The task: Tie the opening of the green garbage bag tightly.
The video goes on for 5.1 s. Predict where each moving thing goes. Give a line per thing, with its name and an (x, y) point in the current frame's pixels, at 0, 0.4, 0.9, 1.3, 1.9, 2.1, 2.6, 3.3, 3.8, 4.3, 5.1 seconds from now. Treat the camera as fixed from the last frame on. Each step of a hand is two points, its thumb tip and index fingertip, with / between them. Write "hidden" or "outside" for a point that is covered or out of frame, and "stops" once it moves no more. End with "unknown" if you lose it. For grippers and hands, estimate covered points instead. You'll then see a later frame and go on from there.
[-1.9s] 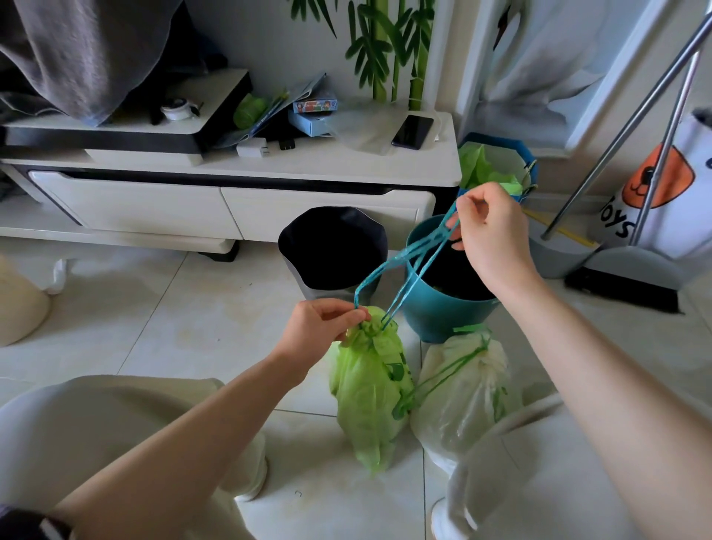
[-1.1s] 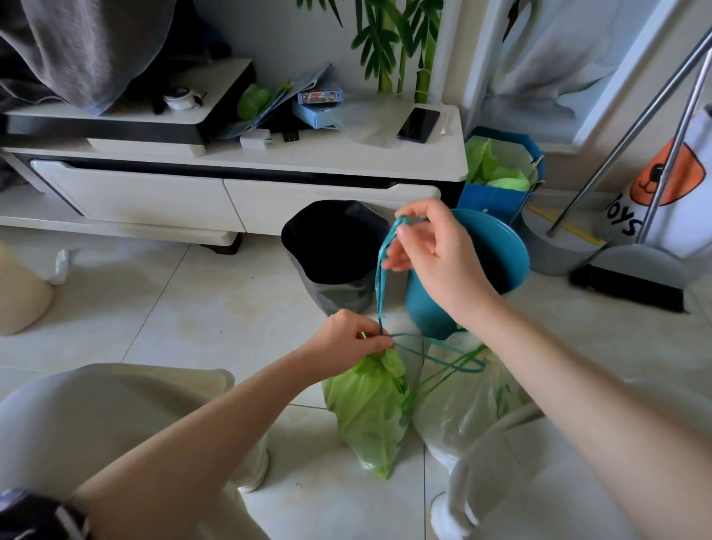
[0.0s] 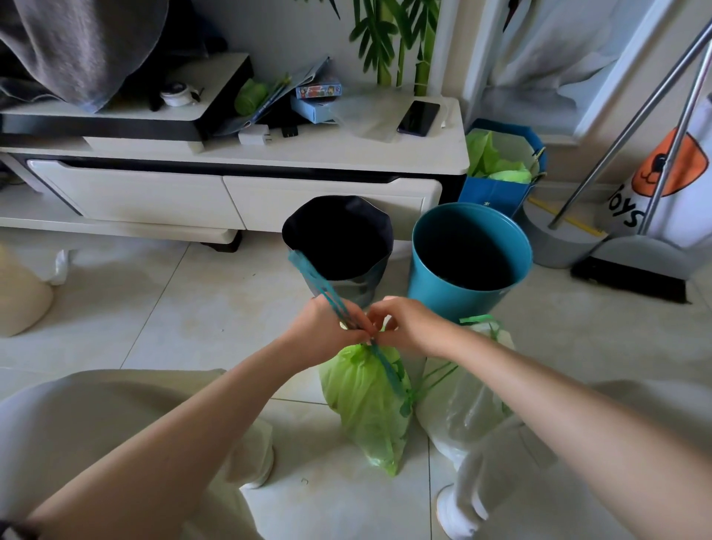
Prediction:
green garbage bag: (366, 399) (361, 399) (365, 398) (363, 396) (354, 389) (356, 385) (358, 383) (370, 394) (368, 373) stops
left hand: (365, 339)/(371, 336) (348, 328)/(350, 320) (358, 319)/(347, 328) (357, 322)/(353, 325) (336, 319)/(338, 323) (319, 312)/(320, 312) (250, 305)/(252, 303) (387, 245)/(393, 263) (379, 232)/(384, 240) (383, 229)/(386, 228) (380, 248)/(390, 247)
right hand: (371, 340)/(365, 334) (360, 333)/(361, 335) (361, 328)/(358, 326) (364, 314)/(387, 320) (416, 260)/(428, 275) (430, 277)/(436, 290) (446, 270)/(452, 282) (388, 263)/(384, 263) (444, 309)/(439, 310) (442, 334)/(453, 340) (487, 325)/(496, 329)

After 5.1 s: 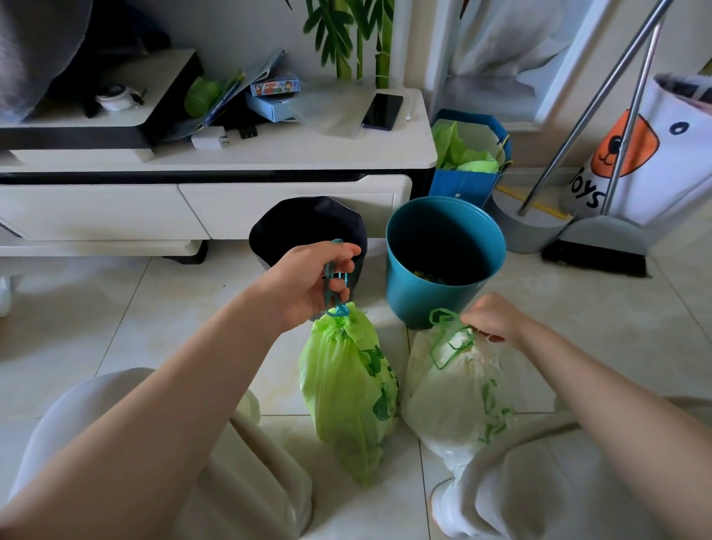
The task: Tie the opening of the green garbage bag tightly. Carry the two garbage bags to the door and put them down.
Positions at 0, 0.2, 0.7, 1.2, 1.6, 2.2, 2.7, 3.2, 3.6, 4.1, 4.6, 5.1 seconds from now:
green garbage bag: (348, 386) (349, 391) (383, 427) (552, 424) (708, 320) outside hidden hidden hidden hidden hidden hidden
white garbage bag: (454, 395) (458, 403) (504, 438) (687, 438) outside outside hidden hidden hidden hidden hidden hidden
left hand: (353, 255)/(363, 253) (354, 255)/(364, 251) (444, 268)/(455, 284) (695, 193)/(682, 224) outside outside unknown
right hand: (468, 322)/(477, 325) (465, 289)/(464, 308) (532, 285)/(550, 291) outside outside outside unknown

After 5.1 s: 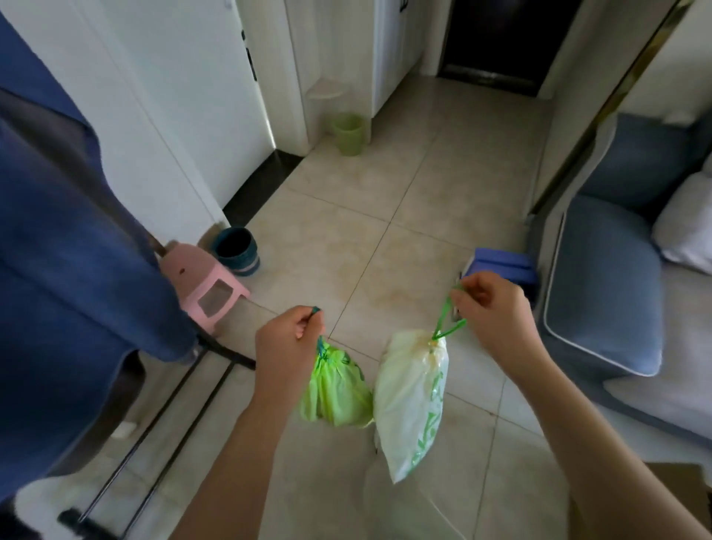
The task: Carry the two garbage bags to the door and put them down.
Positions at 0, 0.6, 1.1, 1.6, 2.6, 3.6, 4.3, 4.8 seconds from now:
green garbage bag: (336, 389) (384, 162) (416, 73) (445, 16) outside outside outside outside
white garbage bag: (409, 399) (432, 168) (452, 72) (475, 17) outside outside outside outside
left hand: (316, 316)/(323, 322) (371, 128)/(375, 133) (414, 49)/(415, 52) outside outside outside outside outside
right hand: (455, 291)/(455, 296) (462, 109)/(463, 112) (483, 33)/(483, 34) outside outside outside outside outside

